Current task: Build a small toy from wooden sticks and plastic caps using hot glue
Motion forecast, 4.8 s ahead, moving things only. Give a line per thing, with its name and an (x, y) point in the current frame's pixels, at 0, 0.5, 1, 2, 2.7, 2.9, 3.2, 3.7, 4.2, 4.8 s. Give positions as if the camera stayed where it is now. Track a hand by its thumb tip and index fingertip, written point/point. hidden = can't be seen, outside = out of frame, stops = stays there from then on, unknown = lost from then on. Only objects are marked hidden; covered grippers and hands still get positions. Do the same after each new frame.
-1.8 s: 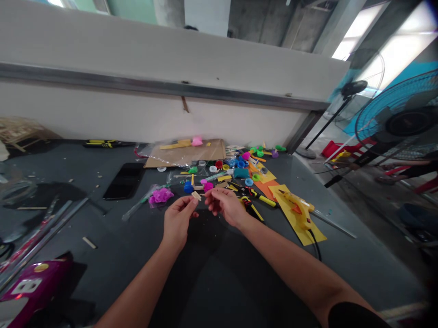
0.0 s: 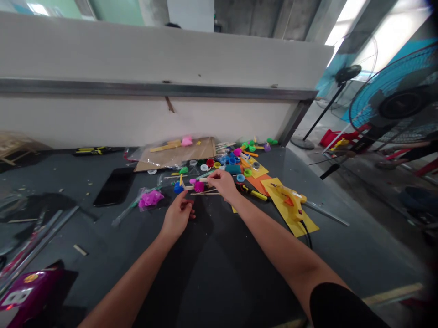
left hand: (193, 204)/(189, 190) (197, 196)/(193, 182) (197, 196)/(196, 182) stops
right hand: (208, 180)/(209, 180) (205, 184)/(205, 185) (203, 184)/(203, 185) stops

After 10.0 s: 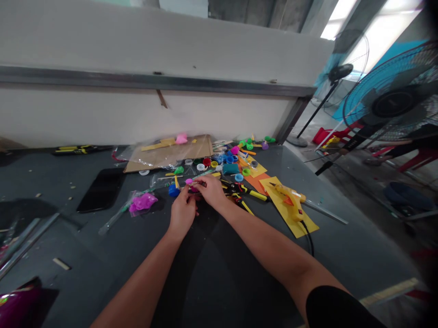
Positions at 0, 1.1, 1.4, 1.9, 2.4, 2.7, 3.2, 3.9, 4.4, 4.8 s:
plastic bag of magenta clay: (143, 202) (143, 202) (143, 202) (143, 202) (143, 202) (143, 202) (143, 202) (140, 198) (142, 200) (159, 240)
left hand: (195, 197)/(193, 182) (194, 197)/(192, 182) (194, 197)/(191, 182) (191, 199)/(190, 186) (208, 206)/(205, 219) (211, 218)/(205, 229) (166, 210)/(168, 216) (143, 203)/(131, 190) (138, 206)/(134, 199) (152, 241)/(159, 233)
right hand: (195, 184)/(193, 182) (193, 184)/(192, 182) (196, 185)/(194, 179) (210, 186)/(204, 176) (212, 179)/(209, 176) (211, 185)/(208, 182) (193, 209)/(186, 203) (178, 223)/(173, 218) (179, 220)/(173, 218) (160, 240)/(158, 226)

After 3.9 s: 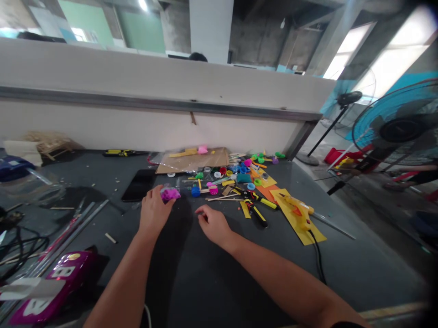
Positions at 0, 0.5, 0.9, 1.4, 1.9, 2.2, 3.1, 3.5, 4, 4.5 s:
plastic bag of magenta clay: (170, 194) (170, 196) (185, 228) (192, 219) (189, 229) (189, 229) (169, 212) (158, 204) stops
small lump of magenta clay: hidden hidden hidden hidden hidden (196, 217) (208, 201) (221, 193) (213, 194) (207, 195)
left hand: (173, 198)/(165, 186) (169, 200)/(166, 194) (181, 227)/(185, 222) (195, 220)/(196, 212) (194, 218)/(195, 213) (194, 218)/(194, 219) (172, 206)/(176, 204) (152, 204)/(162, 190) (208, 208)/(210, 196) (207, 205)/(207, 191)
right hand: (200, 217)/(196, 213) (201, 215)/(196, 212) (189, 226)/(188, 215) (196, 214)/(195, 213) (191, 223)/(189, 217) (192, 220)/(191, 217) (209, 202)/(205, 201) (222, 190)/(220, 189) (213, 191)/(213, 183) (209, 196)/(211, 190)

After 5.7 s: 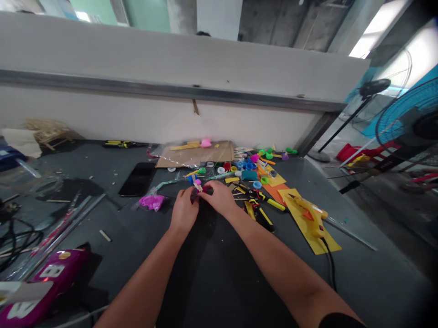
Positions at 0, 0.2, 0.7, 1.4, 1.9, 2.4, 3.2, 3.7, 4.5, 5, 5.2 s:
left hand: (196, 197)/(196, 187) (198, 196)/(197, 184) (196, 192)/(199, 184) stops
right hand: (199, 194)/(205, 188) (199, 193)/(204, 188) (202, 190)/(202, 188) (204, 188)/(203, 188) (205, 187)/(203, 188) (206, 187)/(203, 190) (204, 189)/(203, 184) (209, 192)/(209, 187) (208, 188)/(207, 189) stops

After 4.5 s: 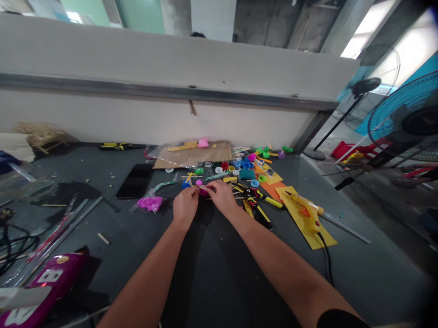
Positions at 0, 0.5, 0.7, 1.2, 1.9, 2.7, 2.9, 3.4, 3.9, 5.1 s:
small lump of magenta clay: hidden hidden hidden hidden hidden (228, 177) (208, 184) (135, 193) hidden hidden
left hand: (198, 191)/(200, 188) (197, 190)/(199, 190) (197, 190)/(199, 191) (197, 190)/(200, 192) (196, 190)/(199, 184) (198, 191)/(201, 189) (205, 187)/(211, 193) (139, 194)/(140, 192) (150, 209)/(156, 202) (190, 195)/(190, 194)
right hand: (207, 188)/(206, 189) (207, 188)/(206, 191) (207, 188)/(206, 191) (207, 187)/(206, 191) (206, 187)/(204, 183) (226, 178)/(225, 173) (211, 185)/(209, 180) (198, 200)/(189, 189) (210, 189)/(200, 182) (203, 189)/(207, 187)

